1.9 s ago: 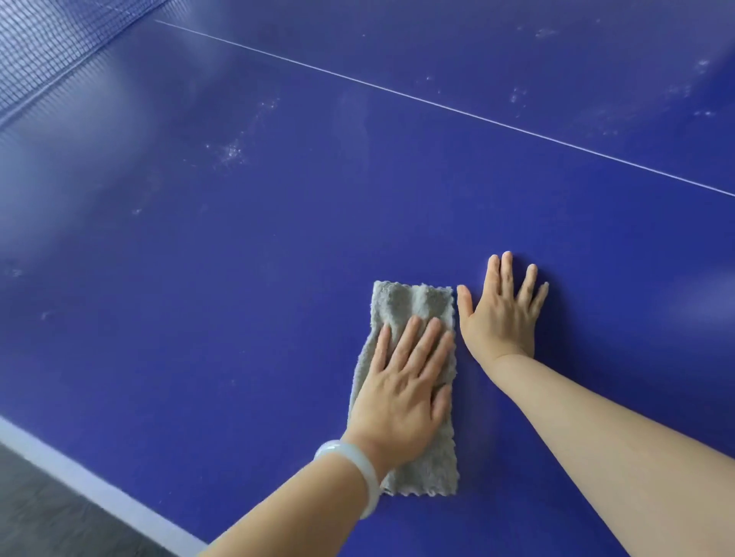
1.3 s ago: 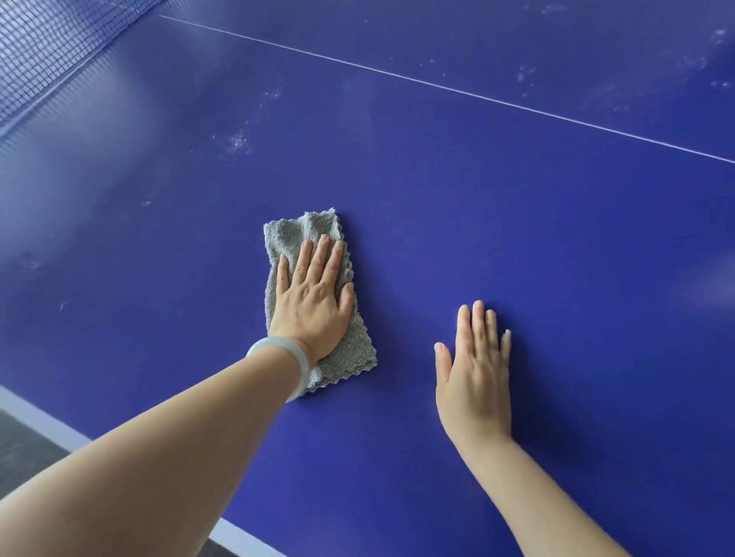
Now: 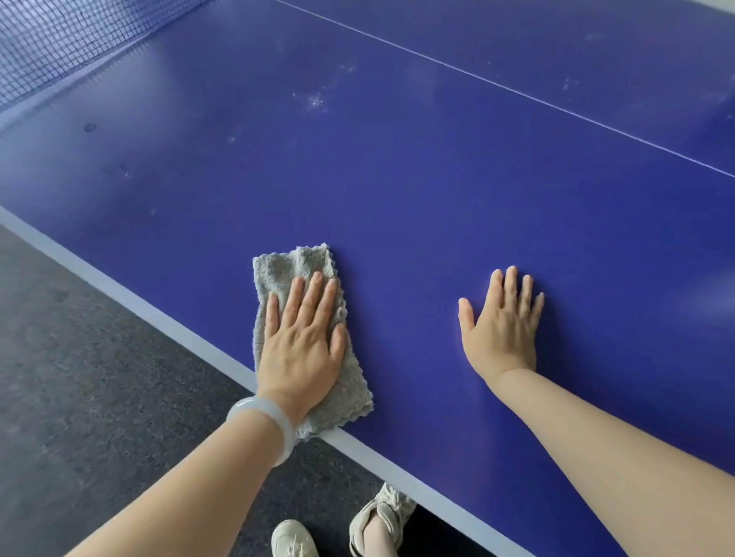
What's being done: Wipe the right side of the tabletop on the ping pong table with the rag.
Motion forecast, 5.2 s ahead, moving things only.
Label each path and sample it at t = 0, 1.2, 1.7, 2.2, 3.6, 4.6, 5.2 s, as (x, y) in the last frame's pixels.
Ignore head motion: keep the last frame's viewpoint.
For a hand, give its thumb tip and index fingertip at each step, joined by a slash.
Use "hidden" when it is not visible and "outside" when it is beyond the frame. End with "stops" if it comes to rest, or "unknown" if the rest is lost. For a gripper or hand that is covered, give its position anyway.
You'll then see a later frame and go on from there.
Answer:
gray rag: (308, 341) (352, 372) (358, 359) (324, 281) (372, 223) (352, 151) (352, 151)
left hand: (336, 323)/(327, 279) (384, 376)/(402, 331) (395, 360)/(406, 318) (359, 279)/(373, 241) (401, 222)/(415, 192) (380, 146)/(390, 126) (379, 148)/(391, 123)
right hand: (466, 302)/(501, 277) (420, 324)/(430, 296) (425, 324)/(444, 294) (413, 322)/(445, 299) (465, 228)/(489, 221) (459, 231)/(489, 219) (469, 144)/(499, 144)

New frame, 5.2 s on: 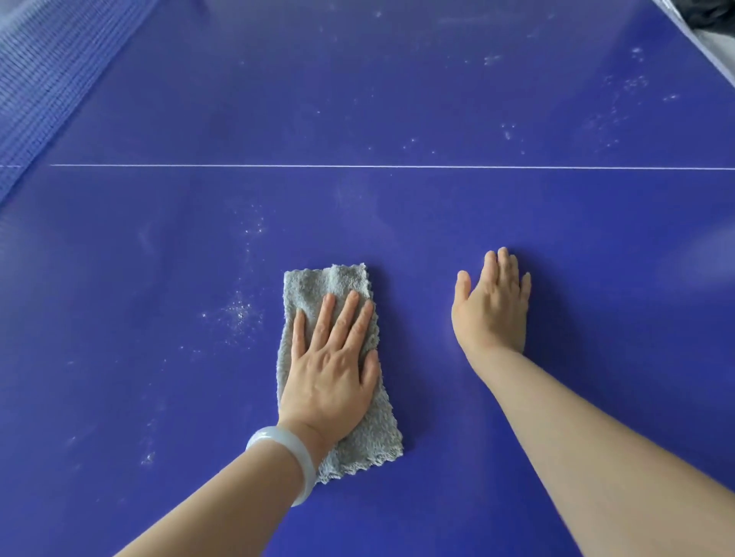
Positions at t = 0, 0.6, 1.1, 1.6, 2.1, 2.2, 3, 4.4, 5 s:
gray rag: (335, 372) (318, 293) (304, 285) (302, 306) (378, 233) (378, 216) (258, 257) (265, 364) (124, 414)
left hand: (370, 351)/(363, 301) (347, 269)/(336, 231) (331, 261)/(324, 224) (330, 279)/(320, 237) (402, 220)/(411, 189) (402, 204)/(410, 175) (282, 238)/(283, 203) (296, 338)/(282, 292) (150, 376)/(132, 332)
right hand: (467, 274)/(496, 253) (459, 278)/(493, 258) (460, 281)/(495, 259) (407, 250)/(433, 222) (409, 234)/(432, 218) (408, 234)/(433, 217) (405, 234)/(432, 220) (357, 316)/(380, 277) (318, 358)/(339, 307)

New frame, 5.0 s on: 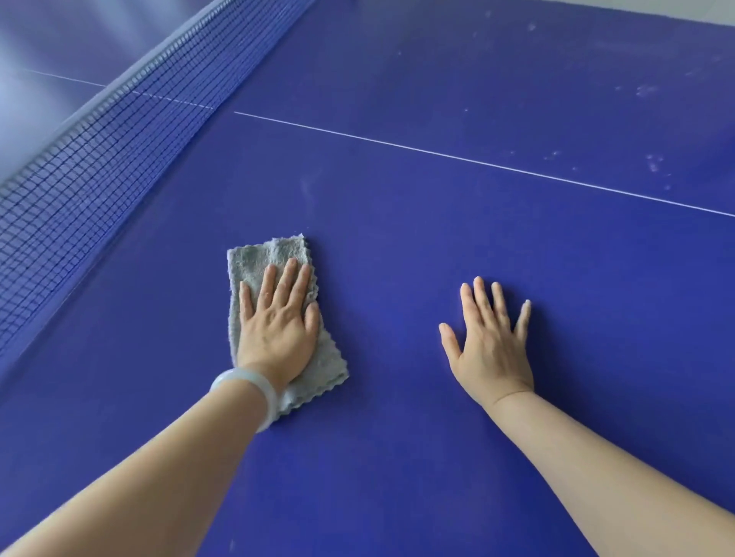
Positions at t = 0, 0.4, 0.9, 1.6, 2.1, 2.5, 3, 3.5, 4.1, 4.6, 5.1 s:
gray rag: (283, 325) (370, 437) (374, 444) (421, 303) (435, 243) (407, 197) (398, 329) (319, 282) (270, 360) (145, 330) (128, 368)
left hand: (309, 300)/(298, 261) (396, 433)/(411, 380) (413, 449)/(426, 395) (451, 302)/(475, 271) (466, 243)/(487, 215) (436, 182)/(440, 156) (429, 335)/(448, 296) (349, 263)/(344, 223) (301, 340)/(294, 295) (167, 303)/(154, 267) (157, 341)/(146, 298)
right hand: (447, 324)/(469, 286) (454, 323)/(471, 286) (460, 321)/(472, 287) (485, 315)/(503, 291) (518, 233)/(535, 226) (513, 240)/(536, 224) (501, 250)/(530, 230) (415, 287)/(450, 274) (382, 304)/(394, 274) (313, 352)/(353, 312) (312, 353)/(354, 312)

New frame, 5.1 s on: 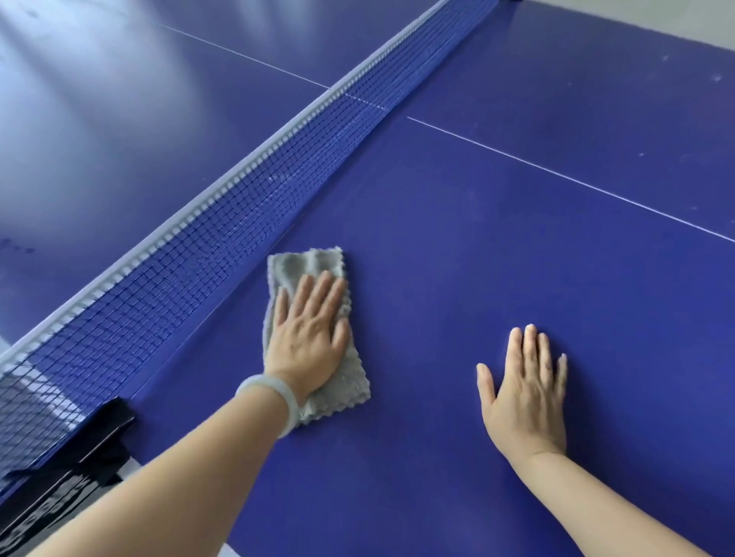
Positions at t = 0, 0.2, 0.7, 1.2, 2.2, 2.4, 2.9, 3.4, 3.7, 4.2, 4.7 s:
gray rag: (314, 334) (392, 390) (383, 430) (410, 536) (282, 530) (282, 530) (185, 486) (218, 505) outside (313, 504) (217, 397)
left hand: (342, 316)/(337, 276) (424, 373)/(414, 325) (413, 418)/(414, 368) (452, 523)/(439, 452) (318, 498)/(294, 438) (316, 501)/(298, 442) (211, 458)/(184, 409) (242, 467)/(204, 425) (358, 550)/(332, 479) (348, 473)/(328, 417) (239, 361)/(214, 326)
right hand: (483, 364)/(521, 334) (481, 366)/(520, 332) (445, 397)/(461, 357) (430, 412)/(435, 364) (372, 440)/(384, 386) (342, 439)/(357, 389) (337, 449)/(358, 392) (343, 441)/(359, 391) (345, 446)/(357, 392) (351, 437)/(361, 390) (341, 441)/(361, 394)

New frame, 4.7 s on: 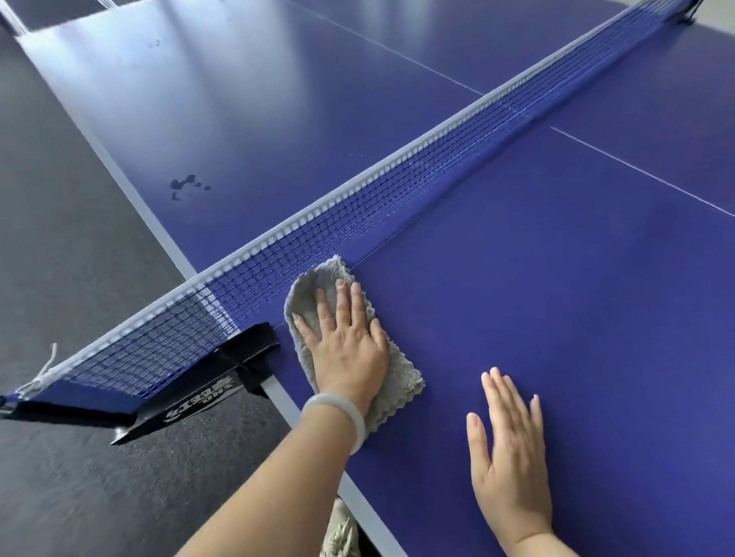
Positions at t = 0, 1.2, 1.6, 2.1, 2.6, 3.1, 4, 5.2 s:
gray rag: (347, 345) (439, 299) (427, 297) (461, 278) (487, 295) (576, 367) (537, 321) (529, 214)
left hand: (373, 318)/(354, 282) (353, 301)/(346, 274) (354, 302)/(346, 274) (355, 302)/(346, 273) (357, 300)/(347, 269) (358, 301)/(349, 267) (441, 235)/(432, 201) (444, 235)/(431, 208)
right hand: (471, 411)/(485, 377) (402, 273)/(408, 239) (388, 291)/(372, 269) (435, 265)/(420, 238) (459, 279)/(452, 245) (549, 331)/(565, 301) (503, 305)/(488, 273) (505, 188)/(520, 166)

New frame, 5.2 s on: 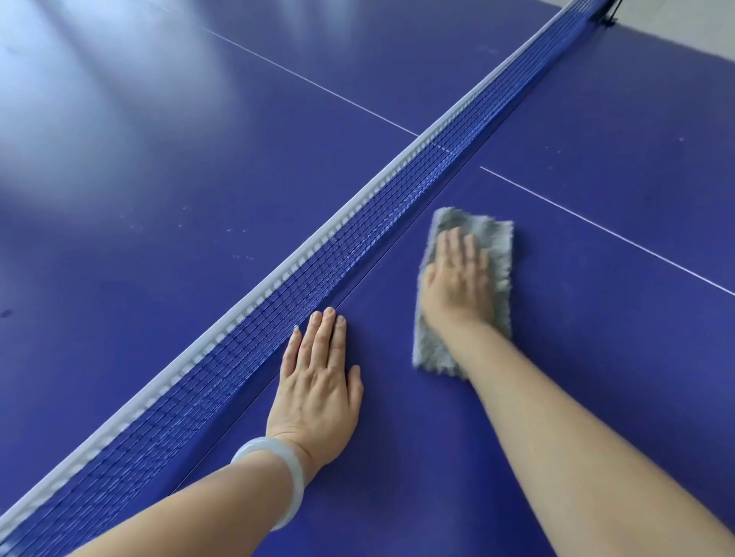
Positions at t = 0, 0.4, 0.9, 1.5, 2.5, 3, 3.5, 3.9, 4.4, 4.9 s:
gray rag: (465, 294) (528, 361) (532, 347) (589, 301) (543, 286) (608, 420) outside outside outside outside
left hand: (354, 365)/(337, 314) (356, 365)/(338, 319) (441, 305)/(431, 260) (440, 305)/(429, 262) (435, 304)/(423, 261) (437, 307)/(422, 265) (438, 307)/(421, 267) (442, 322)/(452, 297) (641, 447)/(637, 393) (643, 447)/(639, 395)
right hand: (432, 264)/(448, 230) (493, 333)/(489, 289) (499, 319)/(492, 277) (572, 263)/(599, 240) (519, 252)/(530, 223) (581, 373)/(600, 335) (678, 498)/(714, 456) (704, 515)/outside outside outside

